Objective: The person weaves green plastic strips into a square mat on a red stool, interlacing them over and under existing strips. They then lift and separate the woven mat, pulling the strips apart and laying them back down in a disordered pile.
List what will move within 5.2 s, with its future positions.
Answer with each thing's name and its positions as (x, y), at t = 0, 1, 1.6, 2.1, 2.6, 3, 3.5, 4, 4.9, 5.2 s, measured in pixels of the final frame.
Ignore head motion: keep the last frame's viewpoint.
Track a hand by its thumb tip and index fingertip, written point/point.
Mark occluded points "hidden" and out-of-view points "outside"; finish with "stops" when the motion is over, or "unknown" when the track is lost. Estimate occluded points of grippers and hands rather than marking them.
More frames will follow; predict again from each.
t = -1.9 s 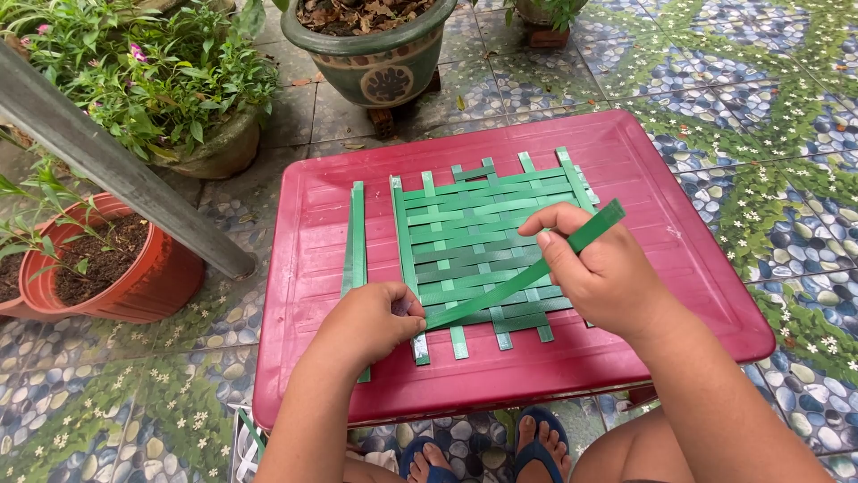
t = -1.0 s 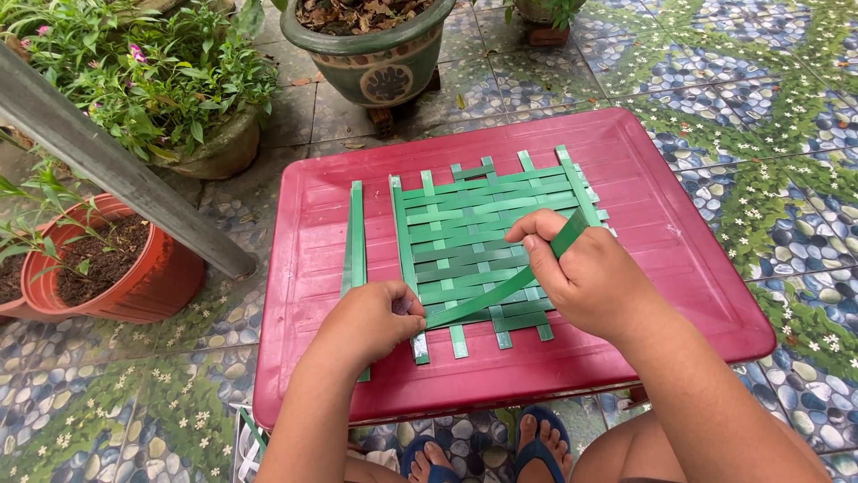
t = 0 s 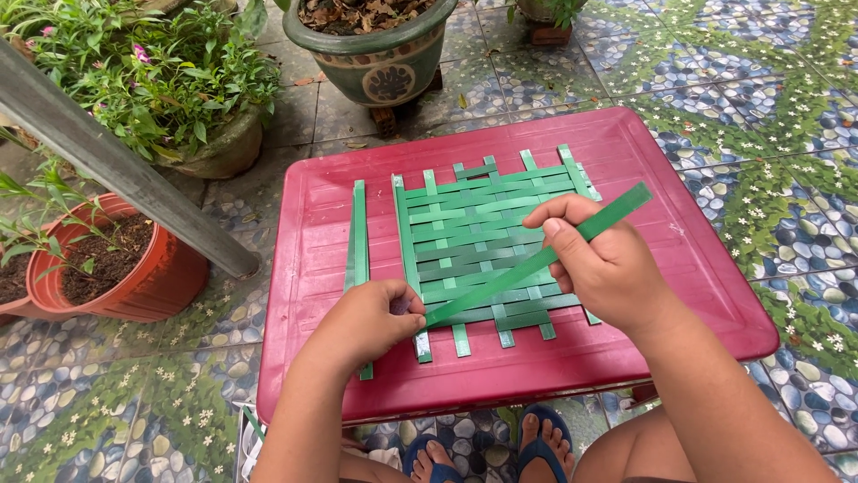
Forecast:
single green plastic strip: (536, 263) (552, 251) (562, 246) (569, 244) (567, 245) (576, 232) (582, 235) (580, 234) (568, 243) (568, 245)
left hand: (413, 329)/(419, 323) (417, 318)/(416, 313) (406, 285)/(386, 256) (425, 297)/(402, 314) (410, 296)/(398, 305) (413, 294)/(399, 302) (409, 275)/(399, 255) (410, 280)/(435, 276) (411, 288)/(429, 285) (411, 288)/(430, 287)
right hand: (556, 223)/(530, 226) (575, 239)/(563, 239) (581, 228)/(572, 232) (584, 226)/(576, 232) (579, 229)/(574, 234) (605, 208)/(600, 207) (613, 205)/(606, 215) (614, 204)/(604, 213) (592, 223)/(580, 224) (590, 232)/(579, 228)

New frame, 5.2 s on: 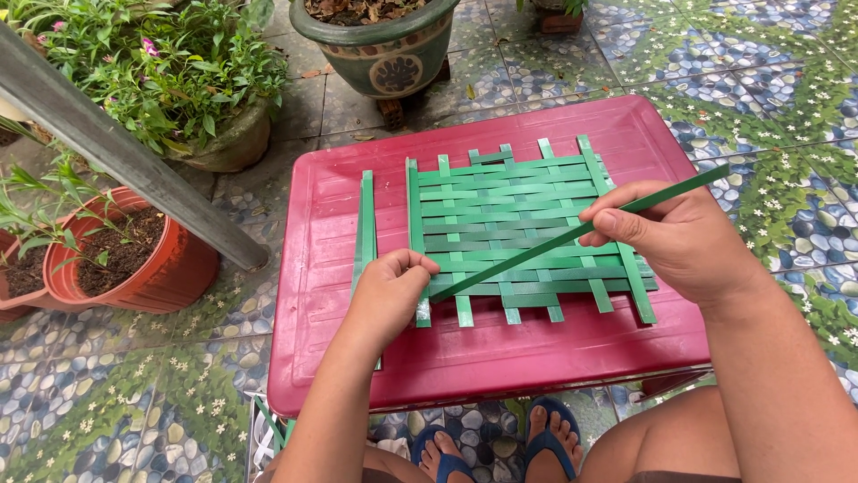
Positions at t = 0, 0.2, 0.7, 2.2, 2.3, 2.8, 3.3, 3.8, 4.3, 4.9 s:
single green plastic strip: (576, 233) (579, 235) (582, 239) (578, 227) (578, 226) (569, 219) (568, 218) (567, 219) (571, 217) (574, 213)
left hand: (417, 277)/(436, 276) (417, 277)/(435, 274) (420, 278)/(441, 281) (444, 302)/(445, 297) (444, 304)/(445, 297) (446, 304)/(445, 297) (441, 305)/(444, 298) (443, 305)/(444, 299) (438, 302)/(443, 295) (421, 279)/(446, 288)
right hand: (599, 219)/(588, 216) (600, 225)/(589, 220) (603, 236)/(592, 227) (595, 212)/(579, 211) (594, 214)/(578, 211) (601, 202)/(577, 198) (590, 210)/(566, 203) (590, 209)/(567, 203) (593, 206)/(570, 201) (602, 196)/(579, 192)

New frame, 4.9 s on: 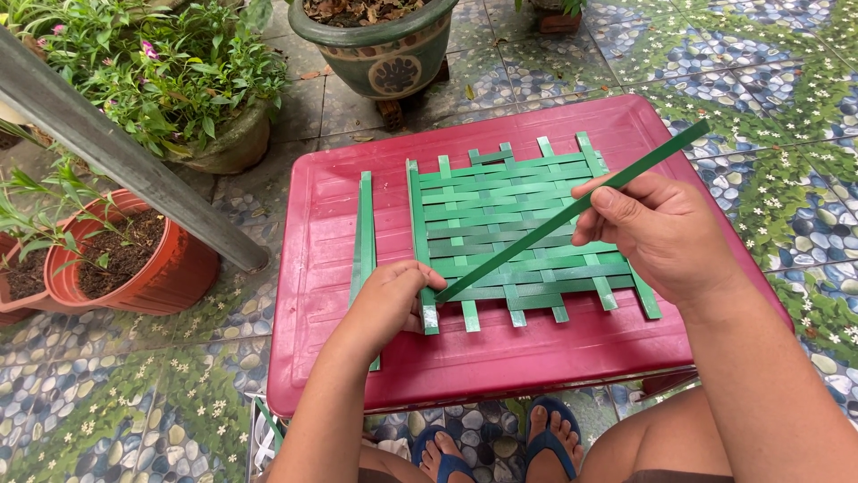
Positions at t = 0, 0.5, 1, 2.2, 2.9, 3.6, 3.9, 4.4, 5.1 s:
single green plastic strip: (571, 212) (639, 213) (656, 251) (649, 252) (607, 230) (603, 225) (603, 225) (576, 210) (516, 206)
clear plastic protractor: hidden hidden hidden (363, 290) (379, 292) (343, 272) (325, 262) stops
left hand: (419, 280)/(445, 289) (418, 281)/(435, 273) (417, 280)/(413, 234) (429, 285)/(419, 252) (383, 276)/(350, 255) (360, 250)/(359, 252) (306, 240)/(311, 235) (433, 245)/(447, 243) (452, 272)/(459, 272)
right hand: (599, 196)/(576, 191) (665, 156)/(662, 169) (656, 178)/(642, 197) (653, 180)/(632, 199) (630, 164)/(614, 179) (630, 163)/(614, 176) (629, 164)/(615, 178) (612, 172)/(617, 179) (559, 216)/(553, 213)

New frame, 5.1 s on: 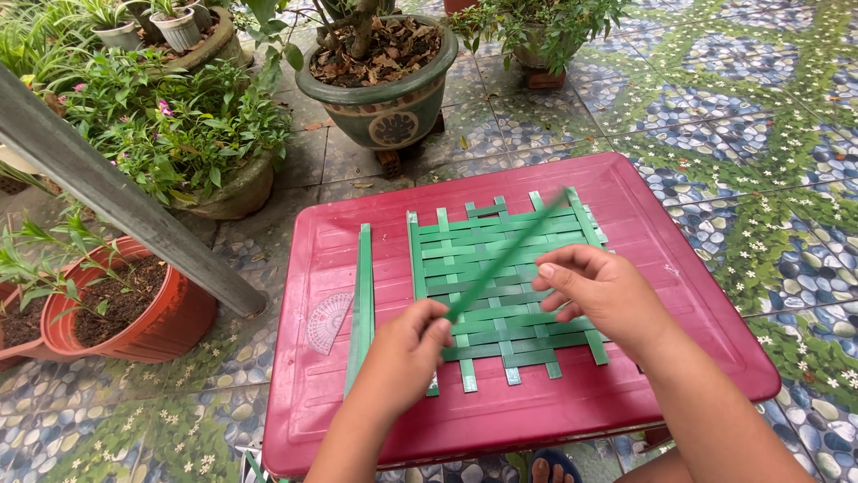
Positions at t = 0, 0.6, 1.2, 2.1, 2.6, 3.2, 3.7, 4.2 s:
woven green mat: (511, 287) (508, 288) (511, 283) (512, 283) (551, 249) stops
single green plastic strip: (504, 260) (411, 268) (413, 263) (410, 261) (446, 294) (419, 246) (347, 283) (344, 272)
left hand: (444, 325)/(451, 325) (415, 328)/(411, 314) (422, 329)/(416, 310) (424, 328)/(415, 308) (467, 315)/(467, 278) (410, 308)/(415, 320) (367, 333)/(338, 336) (361, 332)/(338, 332)
right hand: (545, 270)/(540, 267) (597, 280)/(614, 266) (603, 270)/(617, 258) (604, 269)/(614, 255) (650, 236)/(653, 226) (598, 239)/(594, 224) (590, 243)/(584, 231) (585, 245)/(578, 234)

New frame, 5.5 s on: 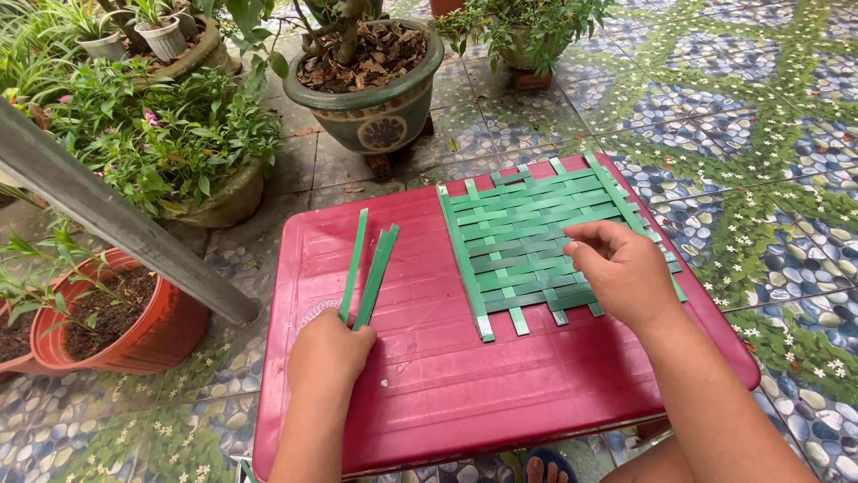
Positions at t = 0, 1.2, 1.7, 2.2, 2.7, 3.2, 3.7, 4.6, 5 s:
single green plastic strip: (353, 275) (514, 248) (549, 263) (549, 264) (544, 266) (472, 279) (456, 278) (429, 288) (392, 297)
bunch of green plastic strips: (365, 311) (382, 278) stops
left hand: (360, 335)/(351, 340) (474, 333)/(487, 332) (466, 335)/(482, 349) (442, 318)/(447, 320) (422, 309)/(431, 316) (379, 292)/(381, 296) (346, 290)/(361, 303) (358, 286)/(373, 298) (389, 291)/(404, 293)
right hand: (571, 248)/(565, 237) (501, 305)/(492, 286) (498, 292)/(491, 303) (529, 261)/(518, 269) (526, 263)/(513, 269) (526, 259)/(513, 267) (543, 248)/(523, 253) (523, 278)/(526, 293) (487, 335)/(506, 349)

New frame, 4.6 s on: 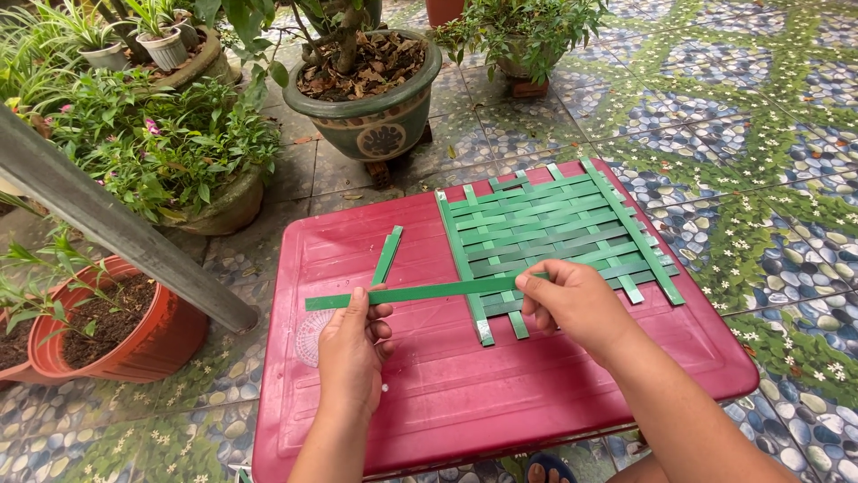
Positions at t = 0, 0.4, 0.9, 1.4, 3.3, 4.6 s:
single green plastic strip: (426, 291) (390, 301) (377, 308) (374, 297) (364, 303) (378, 223)
bunch of green plastic strips: (379, 275) (379, 275) (379, 275) (379, 275) (355, 312) (369, 219)
left hand: (356, 290)/(371, 302) (387, 295)/(402, 297) (381, 302)/(396, 298) (377, 304)/(400, 296) (368, 328)/(348, 318) (390, 281)/(405, 289)
right hand: (520, 281)/(523, 295) (485, 338)/(503, 352) (492, 336)/(497, 348) (492, 329)/(495, 341) (494, 329)/(490, 337) (475, 328)/(473, 333)

